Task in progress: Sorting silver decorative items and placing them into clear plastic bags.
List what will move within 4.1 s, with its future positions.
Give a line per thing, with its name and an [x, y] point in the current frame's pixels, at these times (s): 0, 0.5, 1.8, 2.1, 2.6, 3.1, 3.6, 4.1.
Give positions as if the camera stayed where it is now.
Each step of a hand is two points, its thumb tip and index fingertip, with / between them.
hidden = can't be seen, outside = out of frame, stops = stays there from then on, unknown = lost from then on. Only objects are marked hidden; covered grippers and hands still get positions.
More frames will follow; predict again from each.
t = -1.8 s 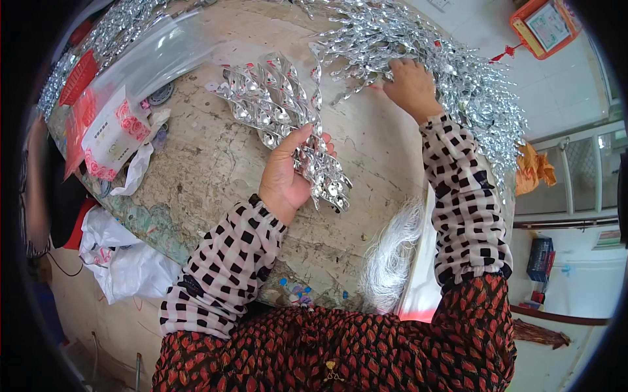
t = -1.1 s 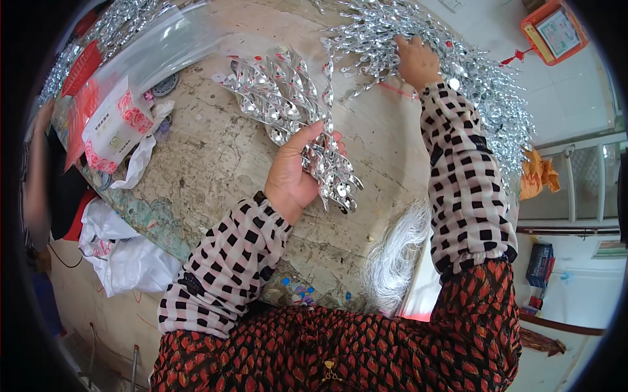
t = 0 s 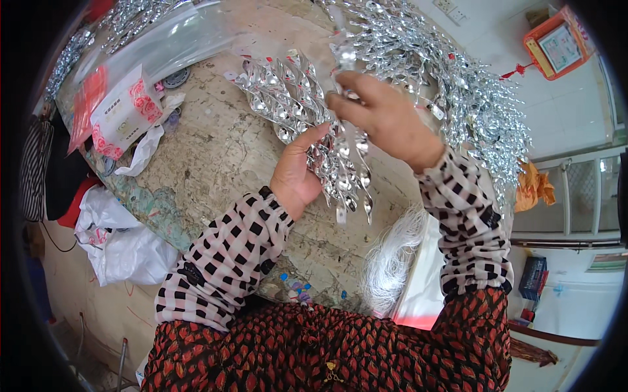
bunch of silver twisted strips: [303, 124] [305, 123] [320, 228] [313, 228] [309, 226] [318, 225] [318, 230] [318, 225]
silver twisted strip: [360, 142] [344, 136] hidden hidden hidden hidden hidden hidden
left hand: [322, 124]/[332, 127] [313, 116]/[327, 121] [324, 240]/[302, 231] [321, 247]/[275, 234] [308, 223]/[268, 176] [330, 246]/[304, 176] [324, 163]/[300, 122] [319, 92]/[326, 92]
right hand: [355, 109]/[336, 95] [342, 97]/[327, 77] [347, 234]/[338, 214] [341, 235]/[335, 232] [349, 243]/[354, 233] [347, 266]/[353, 253] [364, 254]/[369, 243] [418, 86]/[418, 87]

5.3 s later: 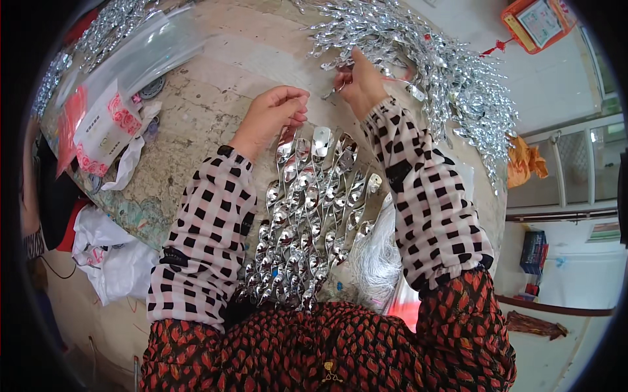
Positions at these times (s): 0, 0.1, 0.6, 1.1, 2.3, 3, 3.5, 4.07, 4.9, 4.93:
small bunch of silver twisted strips: hidden hidden [370, 53] [384, 43] [335, 79] [357, 72] [373, 53] [290, 57] [396, 277] [398, 280]
left hand: [302, 98]/[307, 97] [302, 98]/[307, 97] [301, 98]/[306, 96] [300, 99]/[305, 97] [292, 95]/[302, 84] [318, 113]/[323, 92] [335, 127]/[336, 81] [288, 70]/[308, 62] [384, 331]/[388, 298] [384, 338]/[388, 305]
right hand: [354, 51]/[348, 57] [357, 50]/[350, 57] [368, 60]/[362, 64] [383, 41]/[384, 42] [325, 98]/[318, 112] [351, 101]/[331, 97] [348, 99]/[354, 88] [335, 159]/[342, 132] [502, 158]/[455, 137] [500, 159]/[448, 137]

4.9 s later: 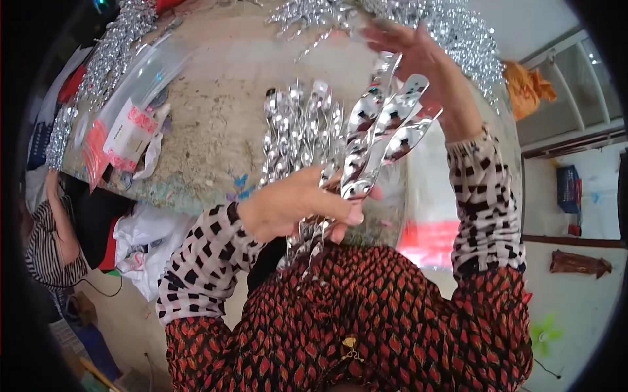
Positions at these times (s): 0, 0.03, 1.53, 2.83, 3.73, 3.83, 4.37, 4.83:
bunch of silver twisted strips: [302, 152] [302, 152] [301, 171] [298, 163] [300, 166] [299, 167] [297, 164] [306, 174]
silver twisted strip: hidden hidden hidden hidden hidden hidden [312, 148] [315, 135]
left hand: [358, 214]/[369, 193] [362, 223]/[372, 201] [298, 138]/[289, 126] [291, 133]/[275, 117] [294, 136]/[271, 114] [292, 138]/[271, 117] [289, 134]/[269, 115] [286, 122]/[269, 107]
right hand: [421, 36]/[380, 41] [416, 37]/[371, 43] [323, 173]/[341, 143] [321, 152]/[336, 128] [321, 143]/[331, 133] [319, 140]/[329, 133] [316, 132]/[326, 135] [320, 129]/[322, 134]

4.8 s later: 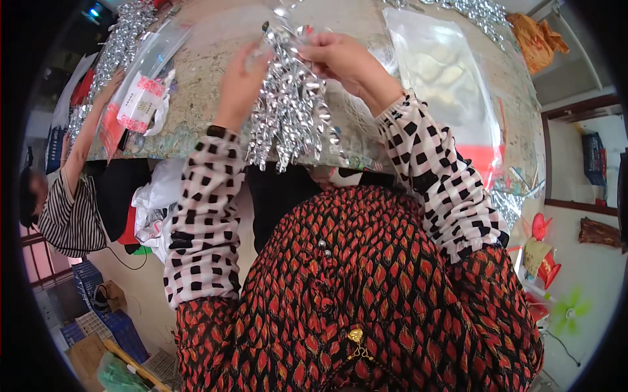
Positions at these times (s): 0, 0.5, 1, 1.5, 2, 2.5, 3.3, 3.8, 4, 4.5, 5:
silver twisted strip: [294, 59] [252, 172] [316, 174] [324, 151] [336, 143] [328, 140] [330, 144] [322, 145] [324, 149] [320, 140] [334, 134]
thin white string: hidden hidden hidden [370, 124] [360, 134] [357, 138] [373, 140] [343, 155] [348, 157] [361, 141] [354, 142]
left hand: [268, 53]/[256, 49] [265, 121]/[280, 124] [322, 176]/[328, 177] [341, 162]/[341, 161] [365, 149]/[360, 146] [344, 153]/[338, 158] [345, 153]/[344, 154] [336, 153]/[336, 153] [338, 160]/[328, 167] [339, 149]/[342, 145] [329, 139]/[338, 141]
right hand: [298, 52]/[302, 57] [316, 212]/[308, 200] [385, 133]/[381, 127] [374, 117]/[378, 112] [364, 116]/[369, 110] [373, 119]/[379, 112] [397, 124]/[399, 110] [356, 159]/[353, 152] [359, 163]/[356, 157] [373, 129]/[371, 132] [360, 146]/[359, 141]

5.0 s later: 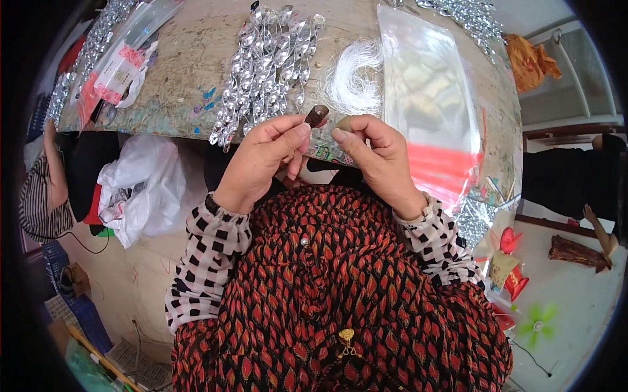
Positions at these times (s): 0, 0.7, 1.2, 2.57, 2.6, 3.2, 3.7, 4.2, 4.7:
silver twisted strip: [311, 122] [319, 125] [327, 130] [324, 127] stops
left hand: [305, 126]/[315, 130] [310, 134]/[321, 130] [321, 141]/[324, 123] [315, 141]/[321, 121] [315, 141]/[321, 121] [311, 135]/[319, 117] [314, 135]/[319, 117] [314, 136]/[318, 116] [318, 138]/[317, 124]
right hand: [338, 138]/[337, 132] [337, 138]/[332, 136] [334, 137]/[343, 112] [341, 144]/[345, 119] [341, 144]/[344, 119] [337, 134]/[338, 117] [335, 135]/[330, 133] stops

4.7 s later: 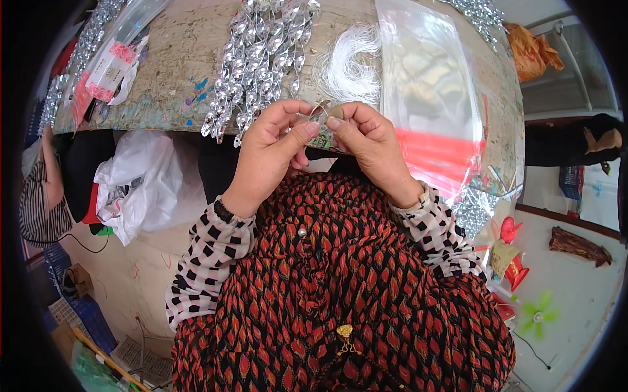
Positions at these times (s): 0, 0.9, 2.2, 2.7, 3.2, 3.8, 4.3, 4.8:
silver twisted strip: [317, 113] [314, 112] [281, 100] [267, 158] [277, 153] [278, 148] [280, 147] [289, 135]
thin white string: [323, 114] [324, 110] [337, 88] [403, 123] [397, 134] [397, 134] [397, 139] [422, 132]
left hand: [313, 125]/[312, 111] [311, 128]/[313, 105] [276, 108]/[278, 83] [364, 140]/[380, 130] [372, 143]/[387, 132] [375, 143]/[389, 133] [374, 146]/[388, 138] [384, 142]/[395, 133]
right hand: [333, 121]/[328, 121] [333, 119]/[330, 121] [385, 90]/[376, 86] [435, 122]/[436, 112] [410, 134]/[408, 121] [420, 134]/[418, 132] [408, 148]/[409, 143] [450, 138]/[451, 136]

